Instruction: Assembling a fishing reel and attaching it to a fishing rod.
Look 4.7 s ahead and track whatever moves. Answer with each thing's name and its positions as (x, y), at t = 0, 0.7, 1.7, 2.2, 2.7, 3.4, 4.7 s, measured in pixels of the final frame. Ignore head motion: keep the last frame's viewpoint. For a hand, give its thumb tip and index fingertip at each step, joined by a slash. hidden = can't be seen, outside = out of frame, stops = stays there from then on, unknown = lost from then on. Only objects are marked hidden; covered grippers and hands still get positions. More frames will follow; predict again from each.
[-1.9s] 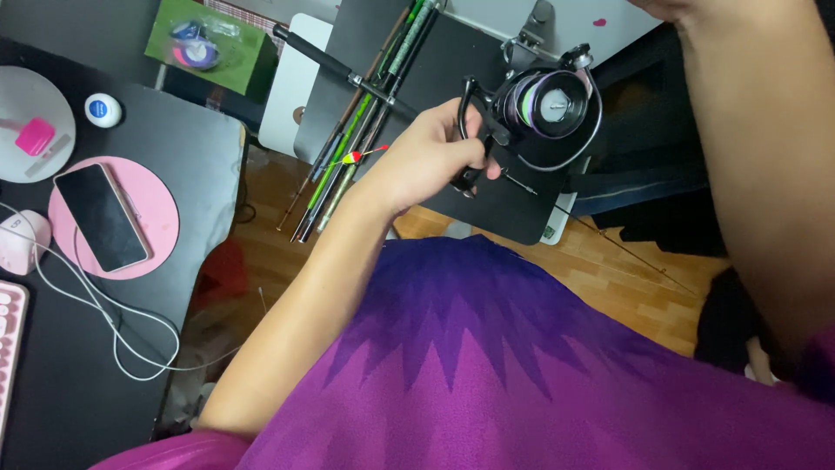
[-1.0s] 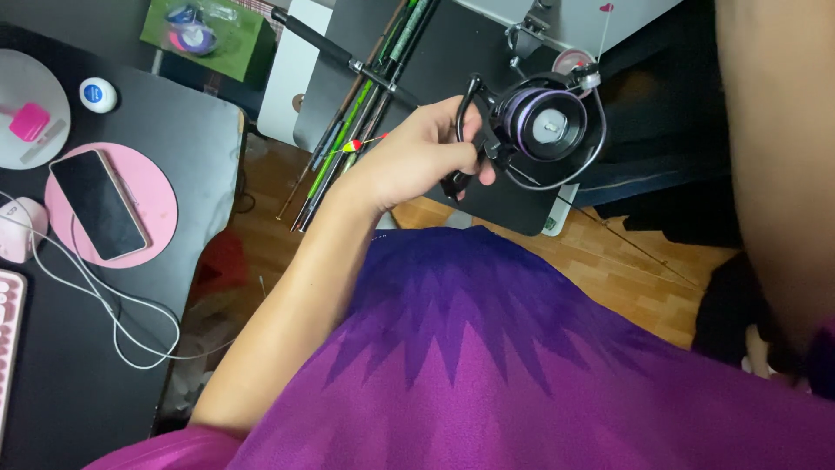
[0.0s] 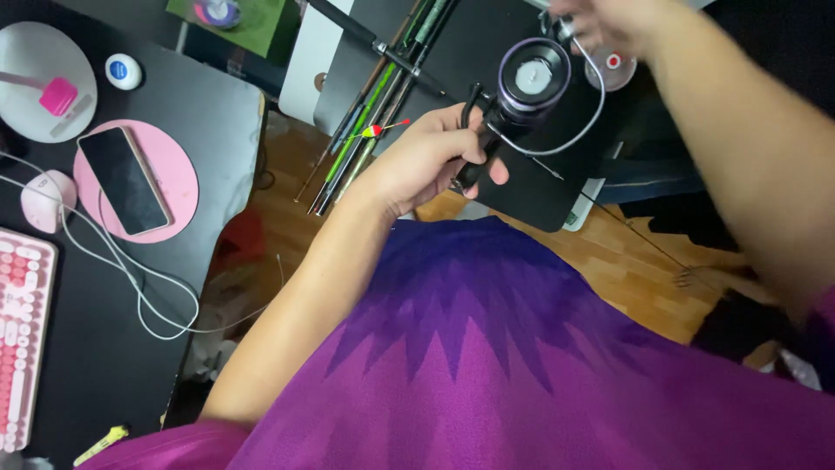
black and purple spinning reel: (522, 98) (485, 39) (496, 24) (482, 13) (494, 8) (507, 23) (492, 26)
black round drag knob: hidden hidden hidden (537, 70) outside outside (570, 10)
left hand: (479, 151)/(478, 135) (465, 103)/(478, 83) (466, 67)/(454, 52) (457, 67)/(457, 50) (465, 68)/(449, 62) (481, 83)/(467, 77) (467, 84)/(445, 82)
right hand: (569, 4)/(560, 16) (542, 119)/(547, 78) (533, 128)/(538, 119) (553, 46)/(551, 45) outside (571, 3)/outside (577, 33)/outside

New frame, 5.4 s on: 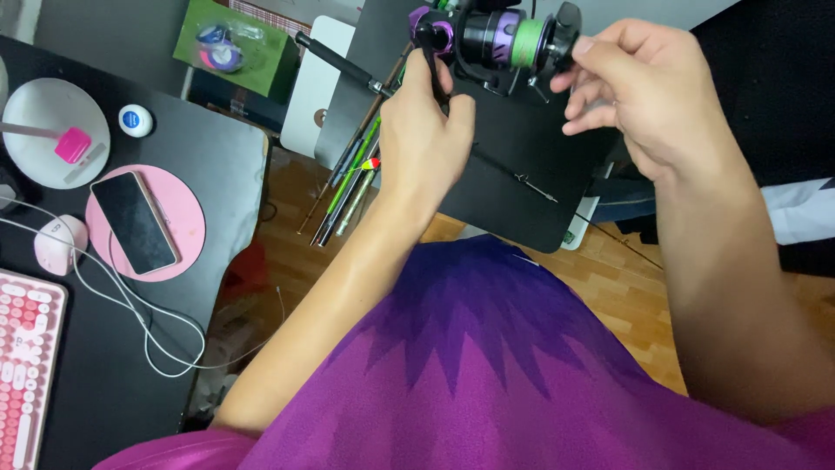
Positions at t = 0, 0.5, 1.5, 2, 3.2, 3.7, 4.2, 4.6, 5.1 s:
black and purple spinning reel: (485, 39) (492, 65) (492, 51) (490, 51) (489, 82) (483, 38) (490, 32) (498, 49) (488, 69)
black round drag knob: (561, 47) (560, 65) (568, 43) (558, 41) (551, 72) (562, 30) (560, 28) (566, 53) (548, 71)
left hand: (456, 95)/(443, 83) (463, 115)/(449, 108) (463, 100)/(447, 94) (463, 102)/(447, 98) (461, 122)/(450, 122) (454, 93)/(437, 85) (458, 83)/(444, 72) (466, 98)/(450, 89) (456, 112)/(441, 105)
right hand: (580, 44)/(576, 59) (574, 50)/(573, 46) (594, 36)/(577, 46) (557, 64)/(575, 31) (555, 91)/(571, 56) (558, 54)/(574, 32) (562, 41)/(574, 30) (581, 33)/(578, 48) (554, 62)/(555, 79)

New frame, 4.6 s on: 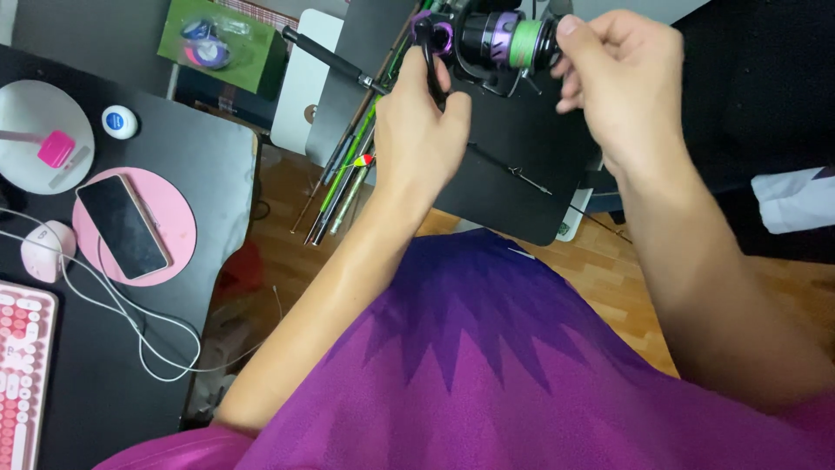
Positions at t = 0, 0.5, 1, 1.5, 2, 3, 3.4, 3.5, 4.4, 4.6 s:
black and purple spinning reel: (485, 42) (476, 62) (463, 88) (457, 104) (454, 96) (469, 76) (456, 53) (455, 53) (453, 49) (450, 44)
black round drag knob: (553, 44) (537, 64) (514, 89) (507, 108) (503, 101) (521, 75) (514, 54) (513, 50) (466, 22) (461, 12)
left hand: (454, 92)/(439, 83) (445, 107)/(429, 100) (432, 125)/(419, 120) (428, 138)/(417, 135) (426, 129)/(415, 128) (439, 113)/(427, 112) (428, 91)/(412, 86) (429, 94)/(414, 90) (429, 110)/(417, 109) (430, 105)/(417, 101)
right hand: (568, 24)/(566, 39) (542, 54)/(543, 72) (517, 82)/(519, 100) (509, 97)/(512, 123) (510, 92)/(509, 121) (532, 56)/(538, 88) (521, 66)/(530, 67) (512, 80)/(535, 53) (496, 64)/(501, 48) (522, 19)/(525, 15)

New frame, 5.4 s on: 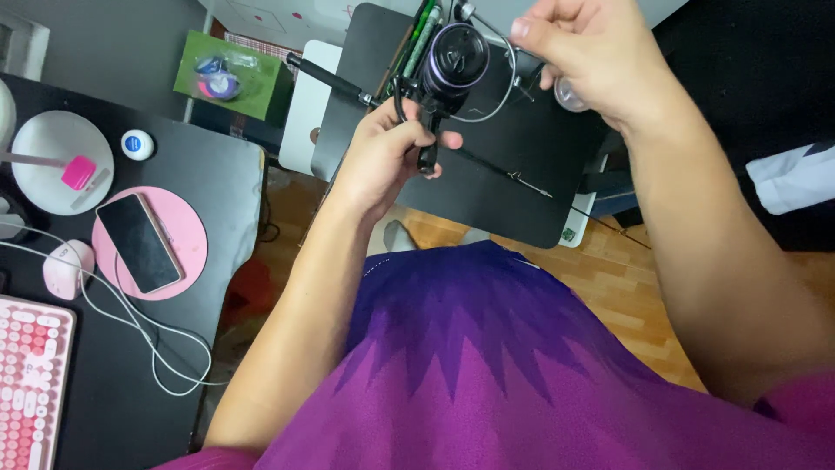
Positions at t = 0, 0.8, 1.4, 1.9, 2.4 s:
black and purple spinning reel: (449, 76) (337, 45) (448, 74) (524, 85) (600, 91)
black round drag knob: (459, 54) (457, 46) (455, 42) (550, 38) hidden
black fishing rod with foam grip: (368, 101) (368, 101) (368, 101) (368, 101) (385, 98)
left hand: (428, 130)/(417, 124) (342, 91)/(338, 89) (450, 127)/(448, 122) (480, 119)/(496, 130) (349, 95)/(350, 77)
right hand: (517, 27)/(518, 32) (570, 85)/(571, 77) (442, 116)/(449, 54) (503, 114)/(512, 48) (645, 92)/(590, 70)

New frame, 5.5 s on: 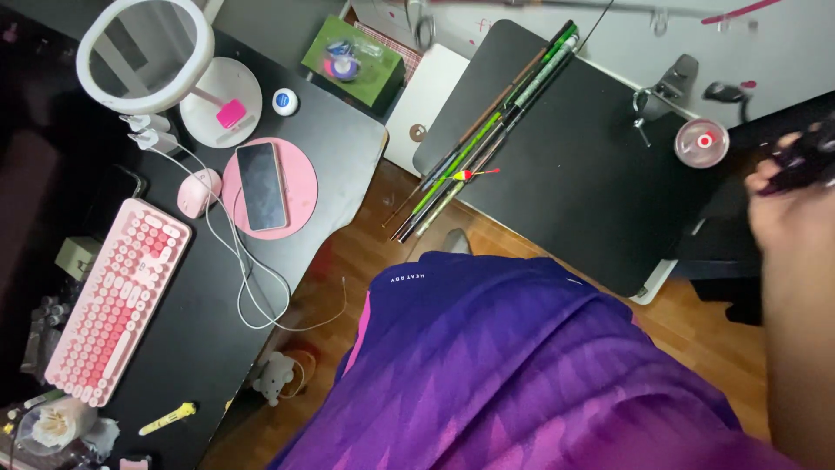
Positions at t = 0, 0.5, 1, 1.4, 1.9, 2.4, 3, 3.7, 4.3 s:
black and purple spinning reel: (802, 159) (708, 175) (657, 154) (659, 40) (601, 17) (631, 44) (595, 65) (592, 90) (572, 116)
black round drag knob: hidden hidden hidden hidden hidden hidden (596, 19) (590, 43) (567, 80)
black fishing rod with foam grip: hidden hidden hidden (475, 40) (489, 48) (562, 91) (565, 145) (568, 193) (543, 167)
right hand: (834, 156)/(799, 157) (739, 156)/(687, 170) (685, 132)/(641, 149) outside/(654, 25) outside (641, 10)/(628, 15) (588, 55)/(586, 56) (601, 67)/(584, 88) (562, 106)/(561, 115)

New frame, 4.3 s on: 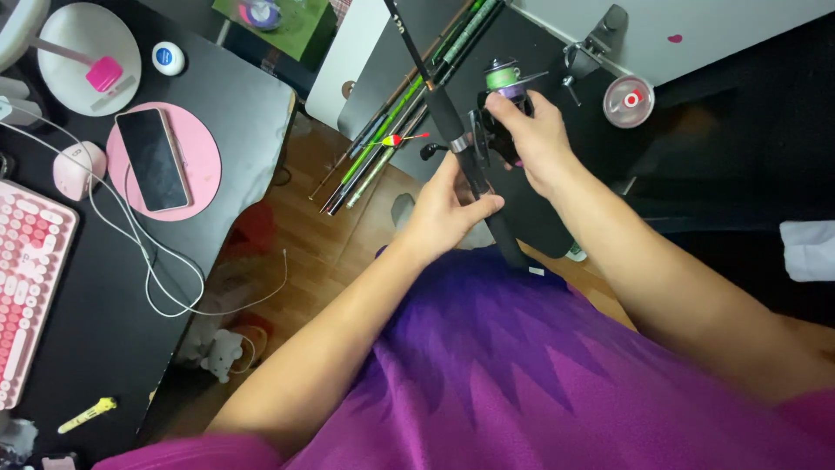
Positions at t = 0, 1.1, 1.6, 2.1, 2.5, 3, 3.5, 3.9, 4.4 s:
black and purple spinning reel: (506, 107) (494, 93) (503, 80) (502, 82) (500, 88) (485, 53) (482, 35) (465, 31) (441, 32)
black round drag knob: (500, 67) (475, 65) (486, 50) (485, 54) (485, 59) (467, 20) (451, 11) (438, 3) outside
black fishing rod with foam grip: (471, 170) (454, 165) (455, 164) (461, 165) (457, 166) (439, 150) (387, 109) (406, 115) (410, 119)
left hand: (500, 202)/(487, 147) (479, 198)/(468, 136) (481, 189)/(479, 154) (485, 191)/(486, 162) (478, 193)/(488, 165) (466, 172)/(463, 142) (418, 132)/(401, 74) (435, 142)/(414, 73) (413, 136)/(428, 95)
right hand: (494, 97)/(496, 105) (470, 114)/(490, 79) (474, 107)/(501, 56) (474, 109)/(499, 64) (472, 111)/(497, 72) (454, 80)/(486, 35) (442, 56)/(483, 7) (430, 49)/(467, 4) (415, 56)/(436, 23)

